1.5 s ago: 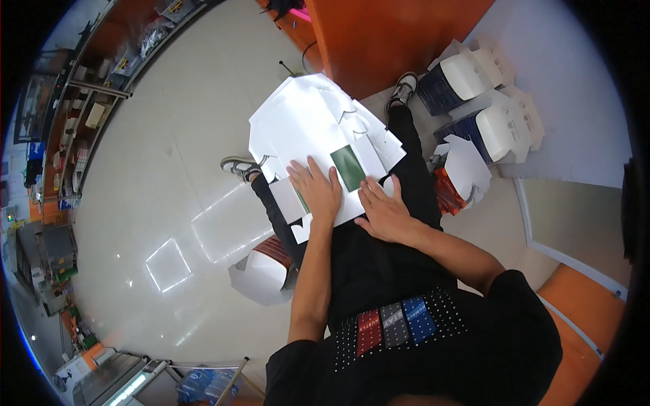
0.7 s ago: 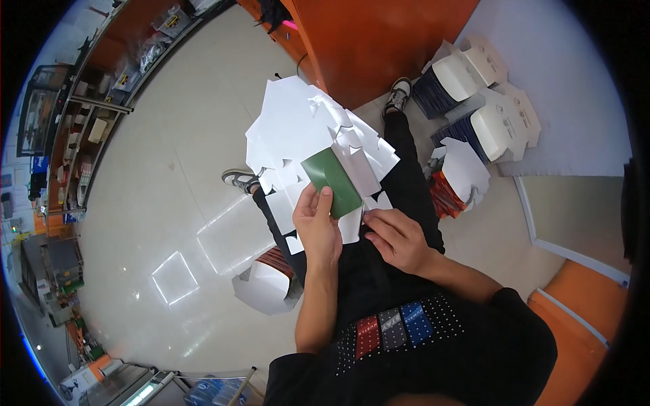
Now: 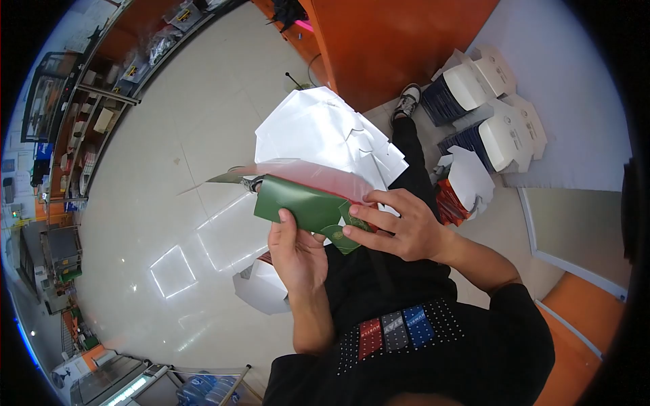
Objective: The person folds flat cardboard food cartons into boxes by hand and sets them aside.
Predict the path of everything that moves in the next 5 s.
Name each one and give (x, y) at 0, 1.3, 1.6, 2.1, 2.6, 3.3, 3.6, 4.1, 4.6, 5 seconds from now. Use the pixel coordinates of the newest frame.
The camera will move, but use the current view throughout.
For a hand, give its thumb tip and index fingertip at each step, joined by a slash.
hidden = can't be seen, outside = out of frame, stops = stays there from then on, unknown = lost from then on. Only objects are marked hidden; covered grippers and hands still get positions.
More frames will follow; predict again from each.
red and green cardboard food carton: (305, 198) (294, 234) (317, 240) (320, 243) (307, 233) (311, 247) (318, 251) (351, 166) (356, 193) (355, 188)
left hand: (279, 213)/(292, 192) (350, 228)/(344, 211) (344, 232)/(334, 210) (337, 241)/(334, 222) (337, 239)/(343, 227) (311, 254)/(313, 222) (319, 253)/(328, 225) (307, 226)/(262, 223) (309, 239)/(299, 200) (317, 250)/(316, 216)
right hand: (368, 234)/(347, 230) (331, 253)/(322, 247) (351, 239)/(346, 236) (357, 246)/(351, 236) (337, 255)/(328, 244) (342, 261)/(339, 237) (346, 262)/(345, 244) (415, 167)/(413, 159) (373, 224)/(371, 211) (338, 206)/(328, 193)

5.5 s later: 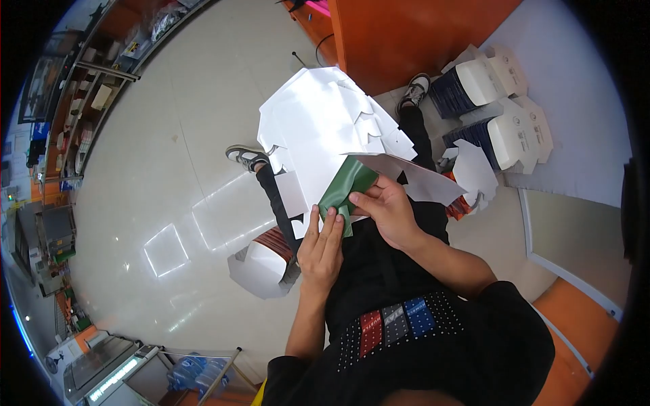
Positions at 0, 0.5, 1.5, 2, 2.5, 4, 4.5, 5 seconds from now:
red and green cardboard food carton: (371, 178) (391, 185) (399, 189) (406, 196) (442, 148) (476, 178) stops
red and green cardboard food carton: (310, 140) (310, 140) (310, 140) (310, 140) (310, 140) (323, 150) (329, 162) (336, 167)
left hand: (332, 228)/(337, 213) (360, 223)/(365, 205) (357, 209)/(348, 186) (363, 212)/(356, 191) (355, 186)/(356, 171) (338, 192)/(317, 171) (340, 182)/(316, 164) (363, 168)/(351, 162)
right hand: (353, 196)/(347, 180) (377, 205)/(373, 192) (390, 203)/(381, 196) (380, 214)/(378, 206) (425, 205)/(420, 194) (339, 190)/(349, 156) (356, 223)/(364, 187) (389, 199)/(394, 177)

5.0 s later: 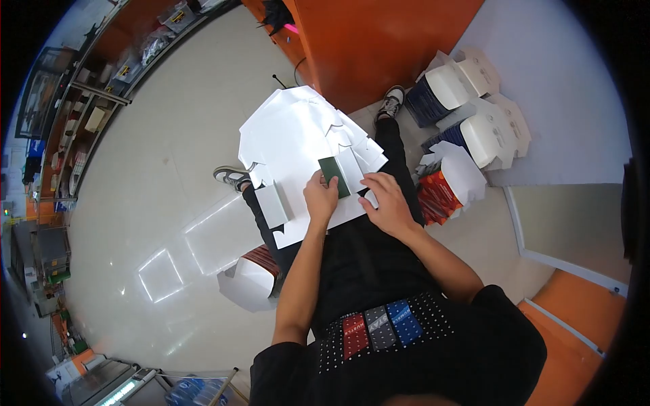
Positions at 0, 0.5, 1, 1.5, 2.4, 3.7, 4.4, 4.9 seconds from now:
red and green cardboard food carton: (300, 171) (285, 168) (253, 174) (241, 181) (235, 211) (276, 242) (279, 254) (283, 261)
left hand: (336, 176)/(324, 173) (286, 179)/(277, 164) (230, 208)/(241, 184) (241, 217)/(252, 186) (257, 244)/(272, 204) (308, 231)/(306, 202) (302, 241)/(298, 209) (303, 235)/(296, 203)
right hand: (361, 203)/(363, 182) (340, 222)/(334, 199) (337, 232)/(314, 233) (336, 229)/(309, 226) (333, 237)/(310, 236) (316, 248)/(304, 242) (310, 241)/(298, 233) (312, 253)/(309, 222)

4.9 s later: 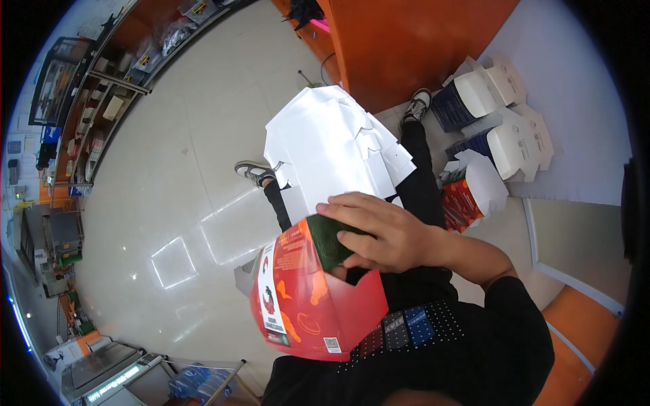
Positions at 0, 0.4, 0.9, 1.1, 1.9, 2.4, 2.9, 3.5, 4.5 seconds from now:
red and green cardboard food carton: (315, 274) (317, 216) (309, 177) (327, 202) (347, 195) (360, 192) (352, 195) (360, 188) (378, 189)
left hand: (337, 249)/(332, 216) (342, 235)/(334, 205) (277, 244)/(227, 236) (284, 233)/(270, 206) (305, 242)/(315, 225) (327, 223)/(329, 201) (339, 192)/(331, 170) (347, 188)/(339, 154) (351, 200)/(336, 170)
right hand: (344, 267)/(344, 236) (362, 190)/(350, 173) (374, 165)/(354, 166) (342, 210)/(339, 212) (344, 197)/(332, 190) (353, 204)/(343, 197) (361, 183)/(360, 165) (371, 174)/(360, 164) (362, 202)/(369, 200)

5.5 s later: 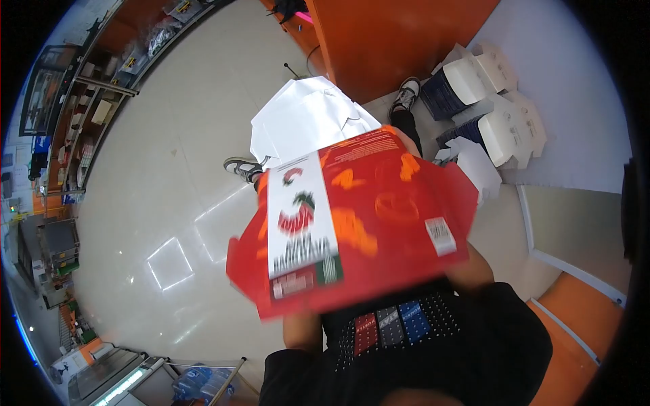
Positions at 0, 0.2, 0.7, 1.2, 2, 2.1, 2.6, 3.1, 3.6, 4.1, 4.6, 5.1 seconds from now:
red and green cardboard food carton: (350, 223) (352, 237) (324, 204) (324, 220) (487, 145) (481, 164) (472, 171) stops
red and green cardboard food carton: (303, 120) (303, 120) (303, 120) (303, 120) (303, 120) (303, 120) (318, 152) (298, 158) (298, 156) (301, 155) (301, 162) (277, 168)
left hand: (269, 210)/(279, 188) (231, 221)/(241, 191) (269, 223)/(219, 240) (279, 205)/(268, 195) (331, 233)/(325, 210) (328, 233)/(324, 211) (303, 229)/(310, 212) (296, 225)/(274, 197) (329, 227)/(306, 188) (337, 206)/(310, 178) (318, 189)/(293, 168) (255, 213)/(241, 196)
right hand: (374, 184)/(385, 132) (362, 181)/(364, 110) (359, 144)/(341, 103) (381, 188)/(372, 143) (496, 173)/(488, 175) (496, 182)/(492, 189) (396, 165)/(401, 149) (356, 184)/(358, 157) (347, 185)/(353, 152) (331, 196)/(341, 163) (345, 225)/(348, 193) (344, 154)/(346, 137)

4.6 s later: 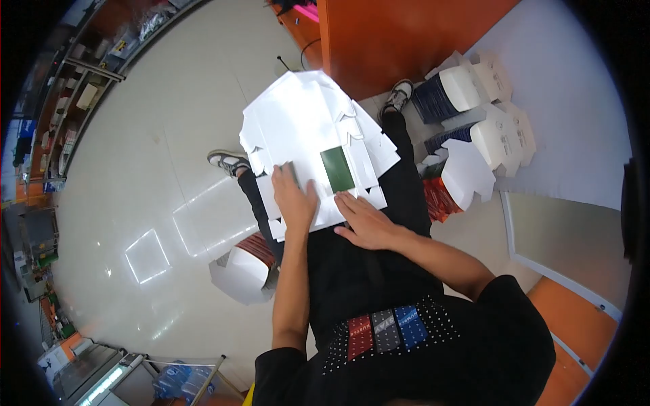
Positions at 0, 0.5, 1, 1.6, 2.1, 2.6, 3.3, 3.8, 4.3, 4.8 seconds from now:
red and green cardboard food carton: (305, 157) (282, 162) (297, 146) (311, 150) (291, 174) (284, 194) (256, 220) (293, 234) (290, 226) (290, 230)
left hand: (310, 187)/(286, 163) (249, 209)/(234, 190) (267, 182)/(241, 174) (310, 162)/(314, 153) (294, 183)/(281, 159) (271, 207)/(294, 187) (364, 211)/(357, 198) (327, 214)/(319, 202) (327, 209)/(327, 203) (312, 212)/(313, 202)
right hand: (337, 225)/(341, 191) (346, 152)/(348, 135) (355, 147)/(357, 137) (362, 218)/(383, 159) (360, 214)/(341, 208) (356, 223)/(336, 213) (318, 252)/(302, 239) (324, 225)/(314, 210) (320, 228)/(319, 216) (329, 225)/(324, 213)

